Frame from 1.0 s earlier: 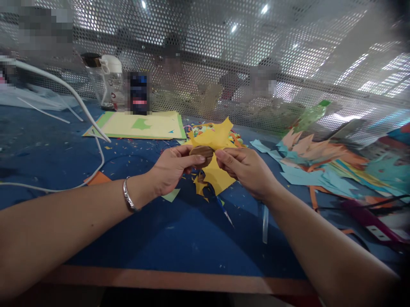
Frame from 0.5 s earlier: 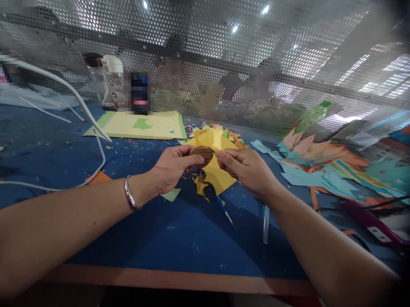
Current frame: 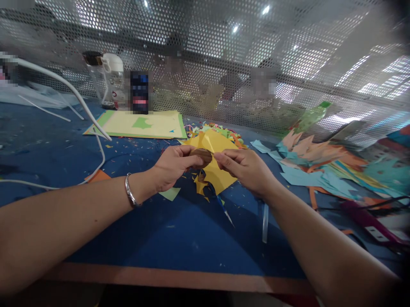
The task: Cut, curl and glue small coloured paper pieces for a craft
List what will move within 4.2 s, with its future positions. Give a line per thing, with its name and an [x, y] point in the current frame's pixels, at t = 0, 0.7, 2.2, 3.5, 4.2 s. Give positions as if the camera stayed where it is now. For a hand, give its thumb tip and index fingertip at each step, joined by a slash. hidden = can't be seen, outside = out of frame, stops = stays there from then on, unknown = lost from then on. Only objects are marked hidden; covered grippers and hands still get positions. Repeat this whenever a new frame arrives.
jagged yellow paper piece: [201, 142] [197, 149] [204, 176] stops
left hand: [207, 162]/[206, 158] [208, 168]/[209, 163] [205, 172]/[205, 172] [213, 168]/[208, 159] [214, 168]/[210, 160]
right hand: [212, 154]/[225, 172] [211, 157]/[225, 173] [211, 159]/[228, 172] [211, 160]/[215, 165] [208, 163]/[217, 166]

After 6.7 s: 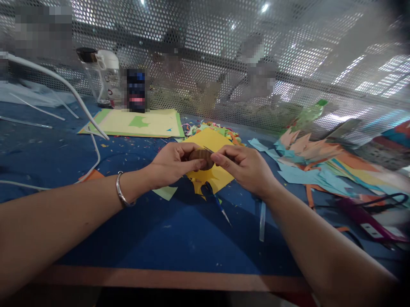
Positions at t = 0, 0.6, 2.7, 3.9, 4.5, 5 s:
round wooden disc: [201, 159] [202, 159] [194, 157] [179, 181] stops
small thread snips: [217, 154] [217, 152] [218, 150] [220, 152] [221, 153] [240, 149]
large yellow paper sheet: [211, 159] [211, 159] [211, 159] [208, 148] [206, 159] [212, 158]
jagged yellow paper piece: [200, 173] [200, 173] [200, 173] [198, 153] [180, 145] [166, 140]
left hand: [212, 164]/[210, 160] [210, 165]/[205, 165] [200, 161]/[193, 165] [193, 151]/[190, 149] [178, 142]/[177, 143] [162, 135]/[159, 138]
right hand: [209, 156]/[218, 168] [212, 153]/[223, 168] [213, 151]/[222, 165] [209, 157]/[217, 162] [212, 158]/[218, 159] [230, 151]/[233, 151]

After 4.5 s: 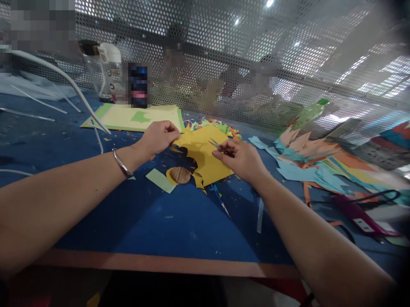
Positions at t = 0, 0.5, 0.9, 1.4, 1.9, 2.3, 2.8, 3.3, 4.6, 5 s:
small thread snips: [222, 148] [241, 145] [245, 139] [256, 126] [255, 127] [260, 125] [233, 144] [219, 156] [213, 176] [213, 176]
large yellow paper sheet: [208, 154] [213, 154] [215, 153] [221, 140] [217, 144] [214, 143] [181, 113] [167, 125] stops
jagged yellow paper piece: [183, 140] [168, 135] [169, 143] hidden hidden hidden [164, 149] stops
left hand: [180, 137]/[179, 137] [164, 130]/[161, 133] [168, 138]/[165, 134] [199, 145]/[196, 139] [195, 148]/[193, 134] [190, 134]/[189, 120] [167, 124]/[168, 105] [169, 127]/[161, 102] [197, 165]/[193, 168] [197, 164]/[193, 170]
right hand: [213, 153]/[219, 155] [230, 148]/[234, 147] [235, 140]/[238, 144] [244, 128]/[243, 131] [240, 128]/[241, 132] [243, 127]/[244, 132] [220, 145]/[222, 147] [208, 160]/[210, 158] [278, 168]/[279, 166] [288, 173]/[288, 177]

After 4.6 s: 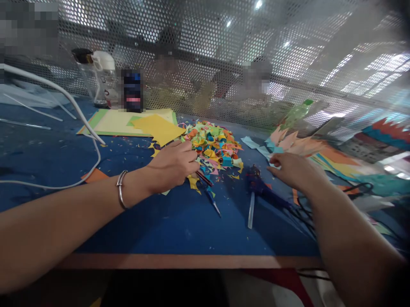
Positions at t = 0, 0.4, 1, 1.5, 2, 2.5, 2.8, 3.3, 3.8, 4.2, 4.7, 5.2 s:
small thread snips: [204, 177] [204, 177] [204, 177] [207, 173] [210, 164] [217, 156] [214, 158] [228, 146] [232, 144] [235, 142] [224, 152] [228, 159]
long light blue paper strip: hidden [289, 168] [238, 147] [208, 136] [203, 148] [207, 153] [207, 154] [210, 152] [213, 152] [216, 152] [192, 123] [141, 109]
left hand: [191, 167]/[188, 171] [191, 167]/[187, 172] [193, 169]/[190, 172] [190, 164]/[190, 165] [196, 160]/[201, 160] [173, 151]/[175, 154] [177, 171]/[176, 164] [166, 152]/[170, 152] [191, 171]/[192, 169] [200, 172]/[200, 164] [178, 131]/[179, 117] [143, 109]/[134, 93]
right hand: [267, 166]/[269, 165] [277, 171]/[278, 174] [244, 147]/[243, 147] [214, 172]/[208, 174] [205, 170]/[200, 163] [214, 162]/[219, 162] [209, 165]/[216, 165] [218, 154]/[225, 155] unknown

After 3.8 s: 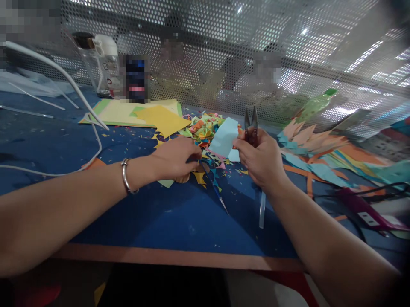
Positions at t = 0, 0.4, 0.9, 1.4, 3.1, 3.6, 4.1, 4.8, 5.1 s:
smaller dark wooden disc: [203, 168] [203, 168] [203, 168] [203, 168] [206, 146] [199, 149] [206, 161] stops
small thread snips: [244, 132] [247, 129] [234, 141] [237, 150] [215, 175] [228, 161] [231, 139] [218, 145] [220, 143]
long light blue paper strip: [222, 140] [225, 140] [198, 106] [142, 93] [177, 122] [184, 141] [217, 135] [194, 133] [193, 133]
blue-handled scissors: [217, 188] [207, 188] stops
left hand: [195, 163]/[196, 161] [205, 165]/[205, 157] [182, 119]/[183, 104] [144, 95]/[136, 77] [209, 144]/[202, 150] [202, 143]/[200, 144] [212, 164]/[208, 137] [212, 162]/[208, 152] [213, 160]/[212, 152]

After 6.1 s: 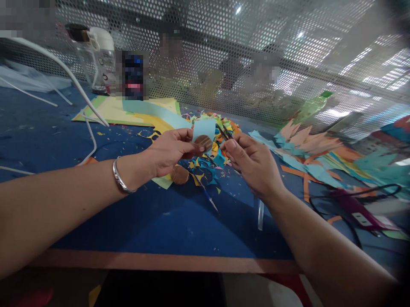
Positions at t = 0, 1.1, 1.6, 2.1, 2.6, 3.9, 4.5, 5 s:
small thread snips: [227, 136] [226, 148] [225, 145] [223, 144] [222, 145] [222, 147] stops
long light blue paper strip: [189, 125] [187, 125] [188, 125] [187, 125] [186, 125] [182, 124] stops
left hand: [205, 150]/[201, 143] [214, 150]/[208, 145] [211, 150]/[206, 142] [208, 149]/[204, 142] [208, 148]/[204, 142] [204, 147]/[206, 147] [206, 149]/[209, 148] [205, 152]/[204, 147]
right hand: [225, 141]/[223, 152] [221, 148]/[230, 162] [223, 147]/[234, 162] [221, 148]/[234, 162] [222, 148]/[233, 161] [221, 149]/[231, 166] [219, 151]/[231, 167] [217, 152]/[230, 167]

